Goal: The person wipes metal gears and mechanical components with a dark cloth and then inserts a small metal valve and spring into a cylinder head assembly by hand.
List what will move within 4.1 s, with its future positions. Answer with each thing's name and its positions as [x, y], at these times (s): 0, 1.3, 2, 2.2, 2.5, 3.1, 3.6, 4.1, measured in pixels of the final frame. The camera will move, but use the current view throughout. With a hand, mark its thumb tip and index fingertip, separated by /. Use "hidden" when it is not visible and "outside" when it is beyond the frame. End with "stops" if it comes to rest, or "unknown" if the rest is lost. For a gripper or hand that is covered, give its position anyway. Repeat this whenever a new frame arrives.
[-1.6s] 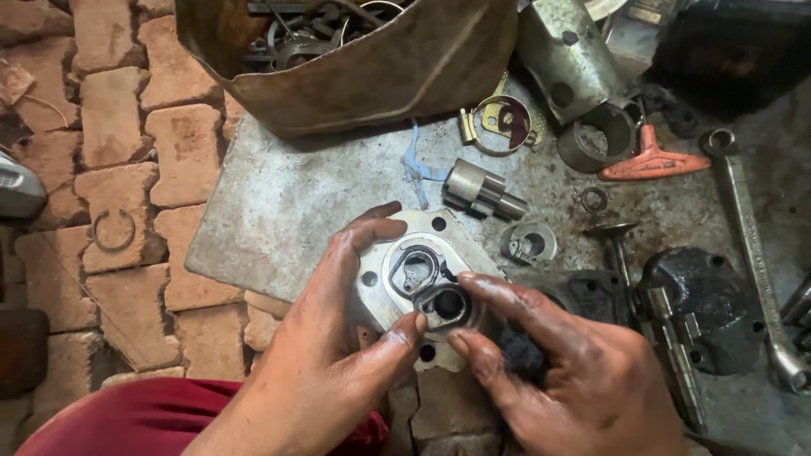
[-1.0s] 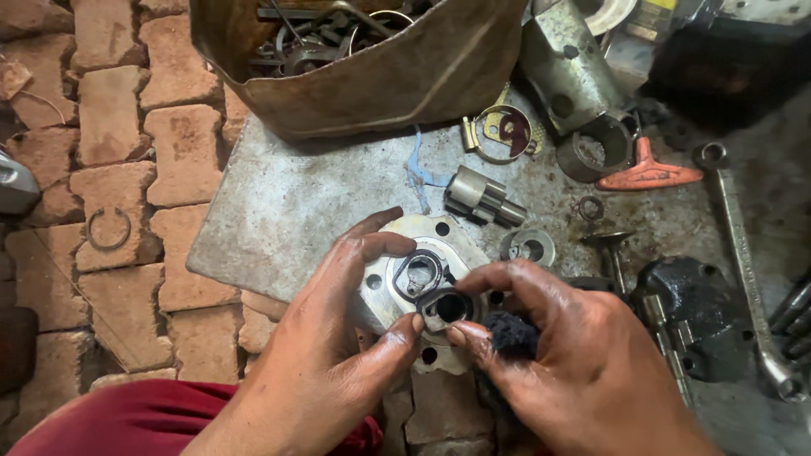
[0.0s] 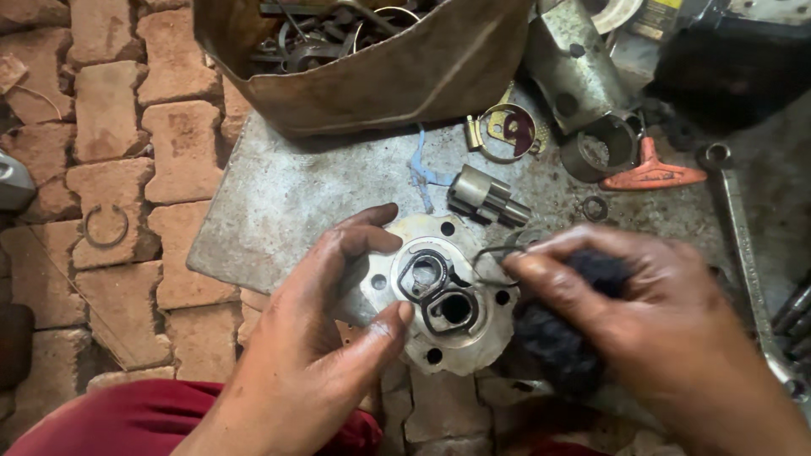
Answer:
dark cloth: [565, 323] [494, 313] [492, 304] [491, 301] [492, 301] [517, 308] [511, 323] [485, 340]
black rubber seal ring: [497, 265] [432, 281] [421, 276] stops
left hand: [409, 311]/[401, 254] [405, 287]/[409, 271] [400, 290]/[389, 293] [407, 289]/[384, 261] [420, 306]/[400, 266] [434, 306]/[403, 264] [426, 305]/[400, 267] [404, 297]/[407, 252]
right hand: [535, 286]/[529, 287] [451, 279]/[434, 268] [447, 277]/[453, 263] [447, 274]/[452, 266] [450, 272]/[454, 261] [479, 278]/[470, 261] [473, 313]/[451, 267] [473, 342]/[445, 267]

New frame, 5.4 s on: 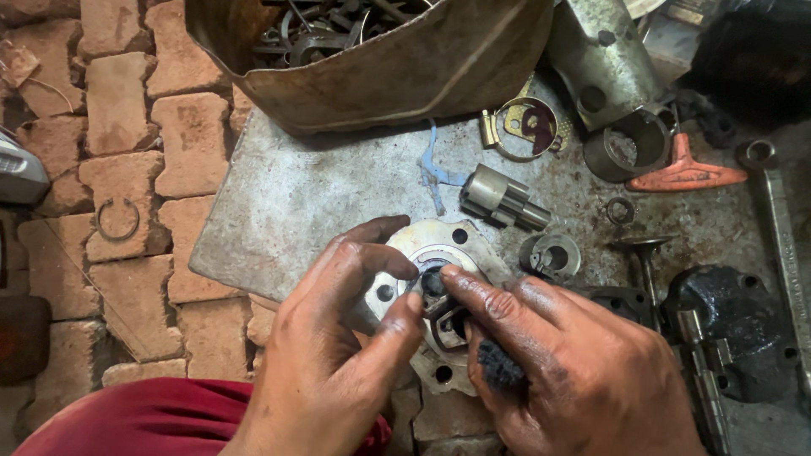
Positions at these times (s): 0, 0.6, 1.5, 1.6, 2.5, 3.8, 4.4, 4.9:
dark cloth: [499, 364] [503, 354] [496, 353] [498, 353] [508, 355] [507, 394] [511, 388] [482, 392]
left hand: [411, 300]/[408, 277] [413, 297]/[417, 262] [428, 309]/[412, 254] [427, 311]/[413, 263] [419, 307]/[414, 266] [429, 326]/[432, 256] [422, 324]/[432, 258] [426, 319]/[434, 269]
right hand: [471, 347]/[447, 264] [475, 343]/[450, 263] [468, 349]/[449, 258] [467, 348]/[446, 255] [470, 340]/[448, 262] [481, 358]/[467, 277] [483, 358]/[460, 281] [460, 378]/[452, 293]

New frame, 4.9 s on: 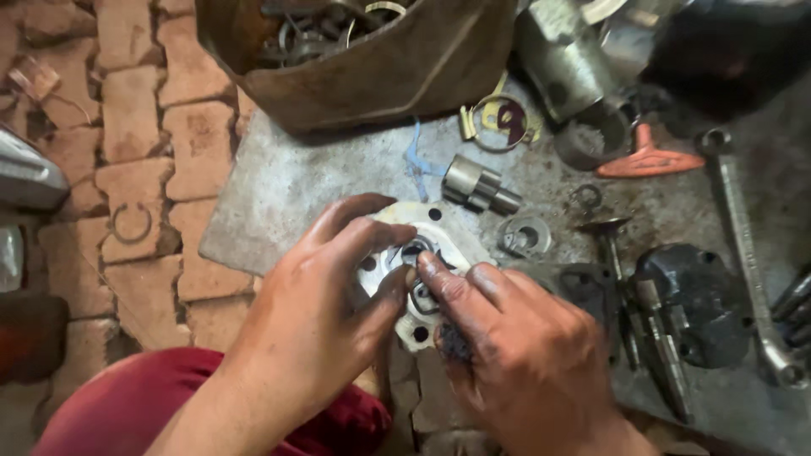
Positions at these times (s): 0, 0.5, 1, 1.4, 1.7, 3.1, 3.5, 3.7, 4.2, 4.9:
dark cloth: [454, 342] [455, 351] [449, 346] [445, 348] [478, 318] [572, 202] stops
left hand: [404, 279]/[410, 234] [379, 273]/[414, 230] [384, 256]/[401, 210] [384, 250]/[379, 191] [389, 250]/[384, 198] [390, 260]/[390, 213] [389, 263]/[397, 226] [390, 262]/[398, 223] [390, 246]/[380, 216] [394, 239]/[387, 215]
right hand: [438, 335]/[427, 256] [449, 348]/[425, 262] [430, 334]/[416, 256] [439, 331]/[409, 262] [425, 291]/[431, 248] [560, 224]/[609, 166] [417, 274]/[457, 207] [433, 267]/[456, 219] [431, 253]/[442, 217] [427, 243]/[438, 209]

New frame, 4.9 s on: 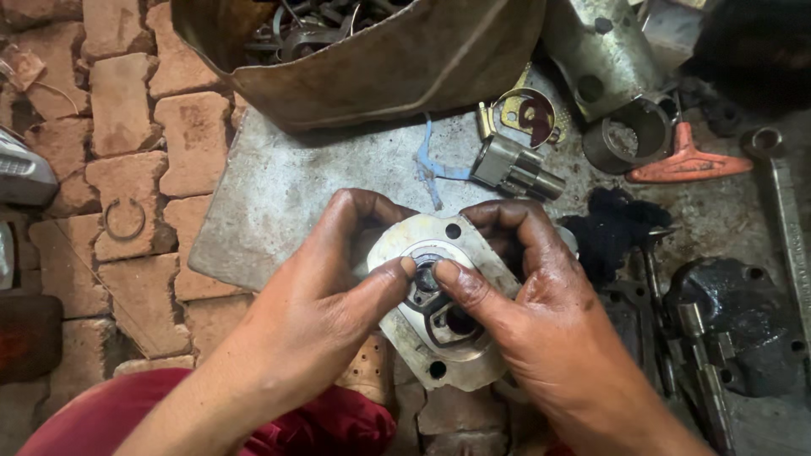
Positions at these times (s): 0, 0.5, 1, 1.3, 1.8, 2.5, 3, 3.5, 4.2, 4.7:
left hand: [409, 265]/[400, 236] [412, 260]/[394, 232] [417, 271]/[405, 240] [417, 269]/[407, 237] [413, 266]/[401, 235] [409, 281]/[416, 233] [407, 282]/[415, 228] [415, 284]/[417, 225] [405, 276]/[420, 223] [415, 272]/[427, 225]
right hand: [444, 269]/[455, 228] [439, 283]/[458, 232] [444, 283]/[458, 228] [454, 277]/[459, 231] [443, 270]/[463, 236] [438, 281]/[455, 231] [430, 292]/[453, 228] [433, 297]/[443, 228] [535, 319]/[547, 240] [396, 368]/[430, 294]

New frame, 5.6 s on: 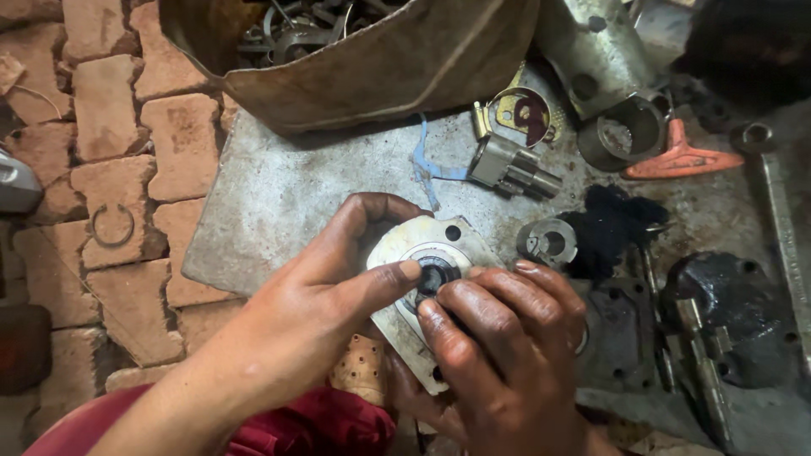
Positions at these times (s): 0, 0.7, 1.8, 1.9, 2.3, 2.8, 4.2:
silver pump housing plate: [444, 301] [458, 310] [502, 409] outside outside outside outside
black rubber seal ring: [432, 277] [434, 277] [404, 255] [436, 289] [623, 354] [576, 296] [764, 447]
left hand: [412, 271]/[423, 226] [402, 248]/[409, 217] [381, 246]/[382, 246] [407, 277]/[411, 277] [596, 334]/[585, 327] [554, 281]/[554, 267] [746, 440]/[747, 418]
right hand: [392, 355]/[428, 306] [469, 305]/[510, 260] [446, 452]/[558, 347] outside/[616, 377] outside/[755, 376] outside outside

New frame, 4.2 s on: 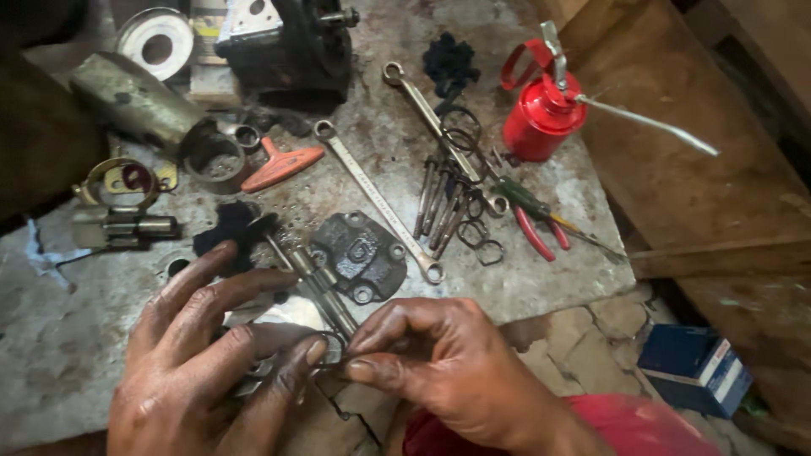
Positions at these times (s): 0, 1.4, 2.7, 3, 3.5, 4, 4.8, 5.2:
black rubber seal ring: [322, 350] hidden hidden hidden hidden [164, 333] [216, 372] hidden
black rubber seal ring: [489, 252] [496, 236] [470, 263] [481, 297] [419, 314] [317, 342] [286, 373] hidden
left hand: [316, 352]/[303, 338] [193, 319]/[190, 299] [155, 301]/[152, 279] [151, 313]/[149, 292] [220, 412]/[232, 376] [103, 338]/[119, 324] [181, 361]/[194, 336] [200, 379]/[201, 354]
right hand: [360, 372]/[359, 364] [488, 234]/[501, 235] [471, 282]/[472, 245] [473, 288]/[485, 272] [294, 416]/[310, 403] [342, 325]/[323, 280] [351, 315]/[339, 293] [312, 337]/[299, 320]

